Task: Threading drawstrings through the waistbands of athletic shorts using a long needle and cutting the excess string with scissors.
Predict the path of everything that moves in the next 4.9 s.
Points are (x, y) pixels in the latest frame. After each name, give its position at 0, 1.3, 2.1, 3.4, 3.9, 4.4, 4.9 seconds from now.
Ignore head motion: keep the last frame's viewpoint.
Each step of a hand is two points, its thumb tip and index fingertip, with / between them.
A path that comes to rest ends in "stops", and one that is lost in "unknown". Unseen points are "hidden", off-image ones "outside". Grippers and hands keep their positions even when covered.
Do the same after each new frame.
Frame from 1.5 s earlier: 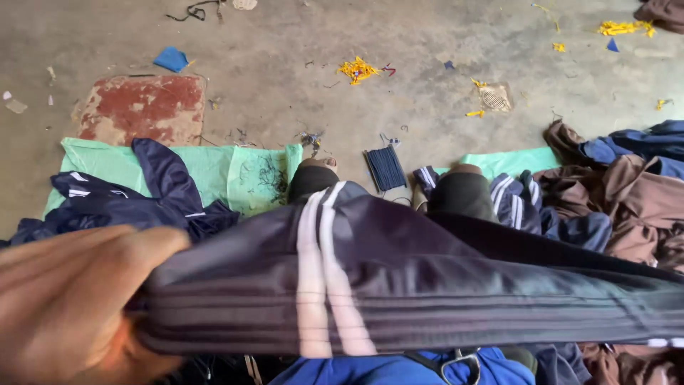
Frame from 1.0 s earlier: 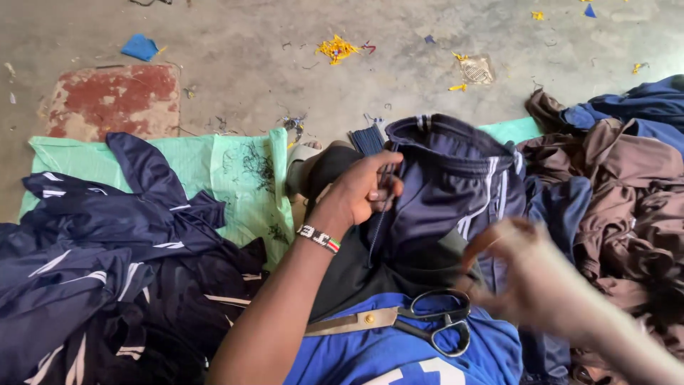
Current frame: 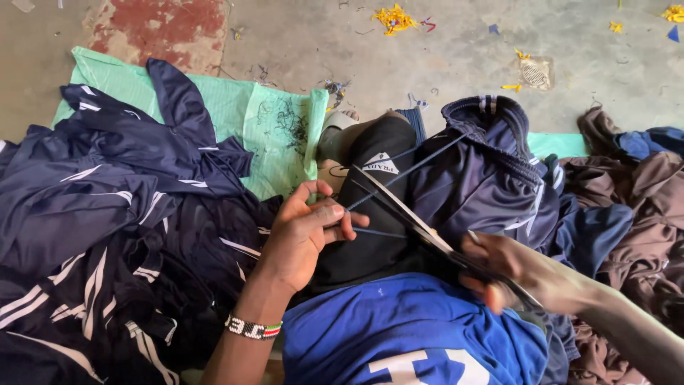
navy shorts with white stripes: (481, 176) (561, 65) hidden hidden hidden hidden hidden
black-handled scissors: (444, 246) (443, 300) stops
long metal needle: hidden hidden hidden (522, 197) (464, 191) (446, 214) (427, 239)
navy drawstring cord: (374, 195) (461, 217) (512, 188) (457, 183) (444, 184) (424, 190) (419, 183)
left hand: (334, 212)/(330, 193) (454, 242)/(453, 228) (564, 258)/(564, 238) (508, 229)/(526, 226) (456, 229)/(454, 202) (480, 235)/(473, 223) (438, 204)/(437, 202)
right hand: (500, 279)/(485, 272) outside (670, 260)/(606, 266) (506, 227)/(495, 220) (574, 205)/(574, 209) (489, 204)/(493, 211) (513, 196)/(519, 194)

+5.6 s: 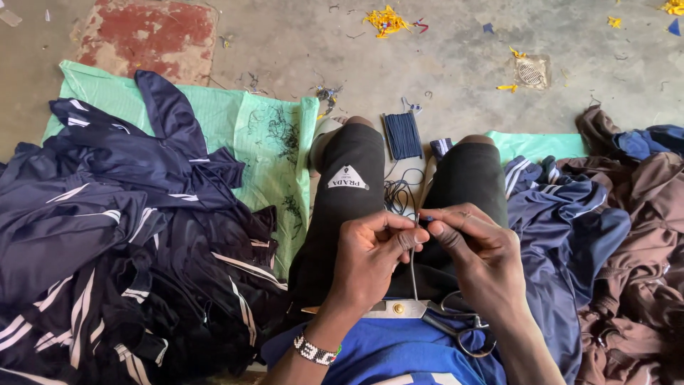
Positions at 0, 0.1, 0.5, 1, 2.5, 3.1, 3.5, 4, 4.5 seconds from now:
long metal needle: (413, 262) (412, 262) (407, 263) (410, 248) (404, 262) hidden hidden hidden hidden
navy drawstring cord: (401, 198) (401, 197) (404, 198) (402, 199) (404, 196) (403, 195) (402, 197) (407, 196) (421, 214)
left hand: (422, 236)/(420, 234) (420, 233)/(420, 232) (422, 237)/(422, 236) (427, 240)/(426, 244) (427, 236)/(427, 237) (429, 234)/(430, 238) (433, 241)/(428, 246) (421, 245)/(414, 227) (404, 237)/(412, 231)
right hand: (430, 229)/(422, 216) (432, 229)/(429, 214) (433, 232)/(427, 227) (433, 236)/(427, 237) (435, 226)/(421, 226) (437, 227)/(429, 220) (438, 234)/(434, 231) (430, 240)/(422, 223) (499, 200)/(519, 179)

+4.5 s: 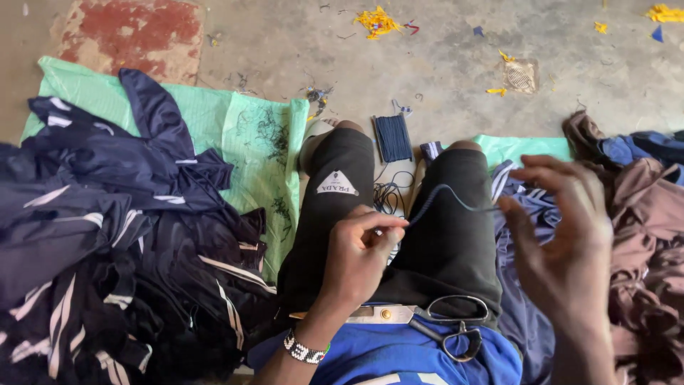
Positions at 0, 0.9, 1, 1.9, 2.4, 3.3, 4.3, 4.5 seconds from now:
navy shorts with white stripes: hidden (218, 293) (223, 293) (219, 277) (211, 38) (408, 162) (407, 199) (399, 192)
long metal needle: hidden (454, 175) (426, 184) (404, 214) (427, 196) (497, 142) (490, 172) (456, 204)
navy drawstring cord: (417, 214) (321, 220) (300, 219) (285, 231) (385, 233) (430, 250) (532, 253) (494, 261)
left hand: (398, 236)/(407, 231) (237, 305)/(236, 320) (246, 314)/(246, 317) (222, 298)/(220, 299) outside (419, 199)/(453, 162) (417, 205)/(442, 177) (404, 228)/(416, 212)
right hand: (495, 201)/(515, 181) (482, 148)/(479, 158) (455, 159)/(451, 170) (421, 187)/(436, 216) (543, 168)/(510, 197) (451, 197)/(488, 184) (545, 179)/(563, 223) (495, 210)/(510, 238)

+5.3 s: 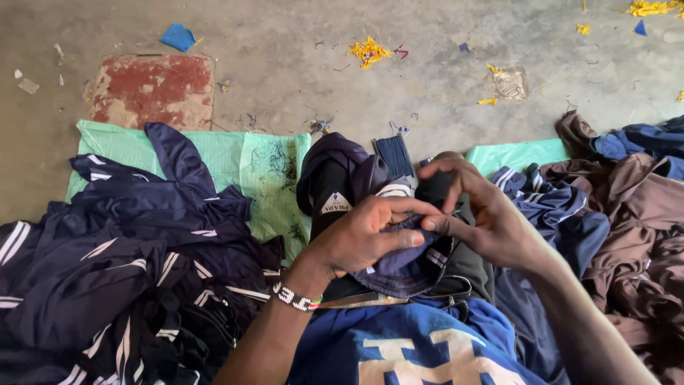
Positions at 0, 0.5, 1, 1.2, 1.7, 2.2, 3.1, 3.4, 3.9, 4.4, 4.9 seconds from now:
navy shorts with white stripes: (379, 219) (393, 231) (406, 231) (415, 229) (422, 222) (422, 229) (433, 217) (423, 216) (405, 205) (427, 212) (428, 218)
left hand: (421, 242)/(437, 216) (414, 211)/(413, 203) (410, 209)/(412, 202) (410, 201)/(442, 177) (430, 211)/(428, 195) (443, 200)/(435, 201) (461, 196)/(456, 205) (424, 200)/(427, 194) (439, 214)/(444, 209) (438, 221)/(443, 221) (435, 203)/(420, 222)
right hand: (421, 227)/(440, 214) (407, 213)/(406, 184) (448, 198)/(440, 187) (426, 192)/(436, 180) (480, 179)/(484, 186) (465, 188)/(469, 188) (468, 203)/(474, 202) (434, 200)/(436, 183) (431, 213)/(424, 191) (467, 200)/(477, 205) (479, 197)/(483, 221)

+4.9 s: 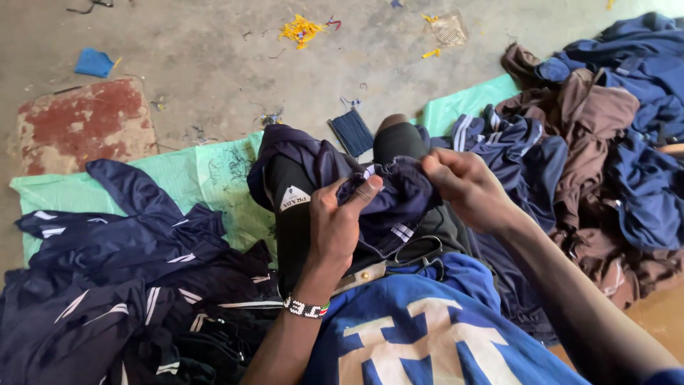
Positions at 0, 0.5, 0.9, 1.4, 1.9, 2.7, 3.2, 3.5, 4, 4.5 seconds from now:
navy shorts with white stripes: (379, 198) (370, 194) (385, 196) (368, 196) (357, 202) (375, 194) (381, 183) (384, 183) (414, 187) (391, 192)
left hand: (382, 182)/(373, 204) (376, 181)/(363, 228) (384, 172)/(384, 194) (334, 197)/(356, 168) (376, 198)/(378, 196) (386, 188)/(374, 193) (353, 149)/(366, 191) (317, 179)/(329, 193) (400, 172)/(394, 161) (357, 186)/(374, 168)
right hand: (423, 164)/(433, 187) (451, 151)/(444, 139) (407, 219)/(397, 115) (386, 173)/(386, 159) (369, 208)/(364, 182) (460, 137)/(370, 168) (423, 181)/(447, 175) (501, 143)/(513, 137) (430, 151)/(443, 145) (416, 146)/(432, 148)

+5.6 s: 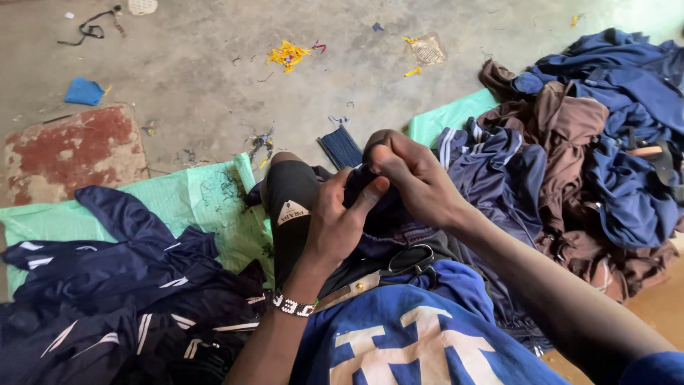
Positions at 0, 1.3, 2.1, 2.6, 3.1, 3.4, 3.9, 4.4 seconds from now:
navy shorts with white stripes: (390, 214) (379, 196) (391, 212) (396, 198) (395, 209) (388, 208) (392, 217) (395, 212)
left hand: (383, 177)/(377, 193) (357, 172)/(356, 168) (370, 192)/(369, 189) (369, 188)/(380, 175) (363, 203)/(374, 169) (357, 200)/(365, 183) (374, 182)/(381, 179) (371, 181)/(364, 230)
right hand: (374, 148)/(379, 173) (390, 157)/(400, 153) (389, 177)/(381, 161) (405, 159)/(418, 164) (375, 184)/(384, 167) (393, 170)/(403, 163) (383, 146)/(375, 166) (409, 180)/(414, 178)

